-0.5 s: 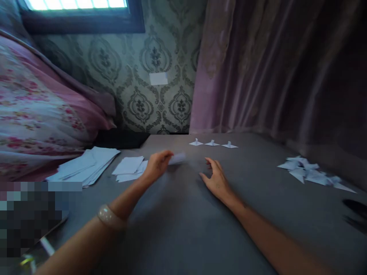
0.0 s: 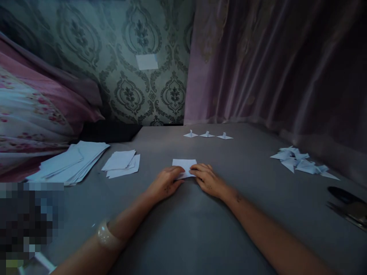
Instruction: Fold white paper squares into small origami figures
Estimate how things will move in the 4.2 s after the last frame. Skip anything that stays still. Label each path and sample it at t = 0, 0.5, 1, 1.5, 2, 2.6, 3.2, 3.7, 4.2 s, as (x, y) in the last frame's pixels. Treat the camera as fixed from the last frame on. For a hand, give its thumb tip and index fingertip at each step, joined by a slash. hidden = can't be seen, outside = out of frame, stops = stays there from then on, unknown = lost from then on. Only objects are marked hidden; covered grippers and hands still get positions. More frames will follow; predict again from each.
white paper square: (185, 167) (189, 184) (189, 180) stops
left hand: (183, 179)/(185, 173) (180, 195)/(183, 201) (182, 183)/(178, 188) (178, 179)/(175, 187) (177, 178)/(174, 187) (178, 178)/(174, 188) (178, 178)/(174, 187) (178, 178)/(174, 187) (177, 179)/(175, 181)
right hand: (197, 177)/(187, 173) (207, 195)/(194, 194) (200, 181)/(201, 191) (198, 178)/(203, 187) (198, 177)/(203, 186) (200, 178)/(204, 186) (200, 177)/(205, 186) (200, 177)/(204, 185) (200, 179)/(194, 179)

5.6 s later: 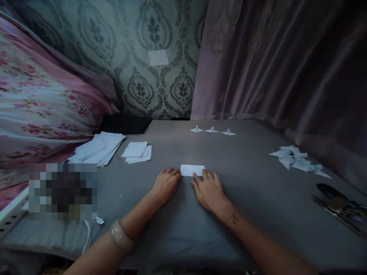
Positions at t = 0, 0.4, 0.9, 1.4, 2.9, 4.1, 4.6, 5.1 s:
left hand: (176, 179)/(182, 178) (176, 177)/(178, 180) (191, 170)/(190, 165) (189, 168)/(186, 170) (189, 169)/(188, 175) (189, 168)/(187, 175) (188, 168)/(186, 170) (192, 173)/(193, 172)
right hand: (192, 182)/(193, 173) (207, 182)/(205, 176) (211, 177)/(207, 172) (205, 174)/(198, 164) (199, 168)/(199, 173) (197, 167)/(200, 173) (197, 167)/(198, 169) (202, 175)/(191, 169)

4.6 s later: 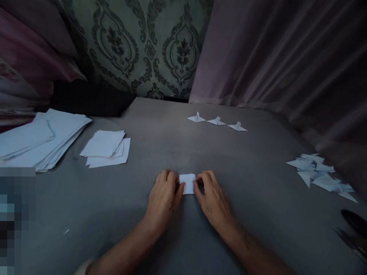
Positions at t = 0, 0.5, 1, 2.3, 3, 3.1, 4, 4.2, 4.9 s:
left hand: (182, 182)/(179, 184) (188, 192)/(189, 188) (179, 206)/(186, 194) (186, 177)/(186, 176) (186, 178)/(189, 177) (187, 177)/(188, 178) (185, 175)/(187, 178) (186, 177)/(186, 180) (181, 187)/(184, 184)
right hand: (196, 182)/(196, 183) (202, 197)/(186, 185) (206, 209)/(182, 196) (194, 178)/(194, 177) (197, 177)/(194, 179) (198, 176)/(194, 178) (196, 179)/(191, 180) (197, 180)/(193, 182) (197, 189)/(187, 179)

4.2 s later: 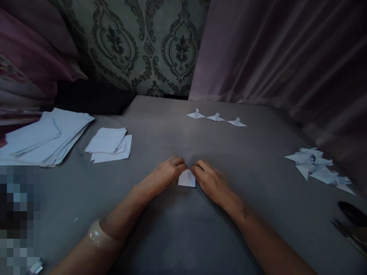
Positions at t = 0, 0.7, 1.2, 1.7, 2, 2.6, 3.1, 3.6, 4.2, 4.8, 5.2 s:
white paper square: (187, 178) (190, 179) (189, 178) (188, 178) (187, 178) (185, 180) (183, 175) (180, 183) (183, 192) stops
left hand: (185, 171)/(186, 174) (181, 180)/(184, 177) (180, 180)/(187, 172) (176, 183)/(180, 184) (175, 183)/(178, 185) (176, 172)/(182, 170) (187, 172)/(185, 169) (190, 177)/(186, 173) (194, 181)/(190, 182) (194, 182)/(190, 182) (193, 179)/(189, 179)
right hand: (196, 173)/(192, 175) (196, 181)/(187, 173) (197, 183)/(189, 174) (200, 183)/(192, 177) (201, 183)/(196, 182) (193, 173)/(193, 175) (190, 175)/(191, 168) (192, 183)/(191, 178) (195, 181)/(194, 184) (192, 184)/(192, 185) (194, 183)/(193, 181)

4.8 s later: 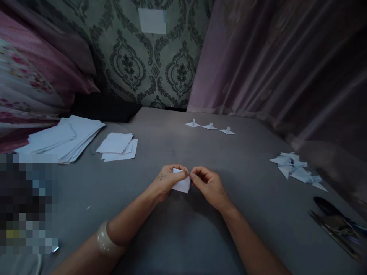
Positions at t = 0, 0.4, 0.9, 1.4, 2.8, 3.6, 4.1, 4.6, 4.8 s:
white paper square: (181, 181) (182, 179) (183, 178) (182, 178) (182, 173) stops

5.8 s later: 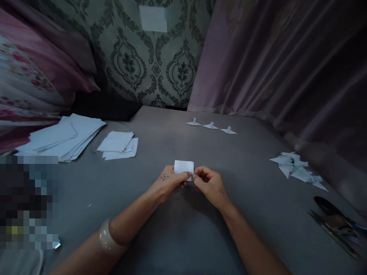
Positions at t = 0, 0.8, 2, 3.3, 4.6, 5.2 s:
left hand: (192, 174)/(189, 176) (191, 172)/(189, 174) (191, 173)/(189, 175) (190, 166)/(187, 173) (184, 173)/(186, 174) (184, 170)/(183, 172)
right hand: (191, 176)/(194, 177) (192, 172)/(193, 177) (191, 172)/(192, 176) outside (194, 174)/(191, 174) (195, 171)/(194, 176)

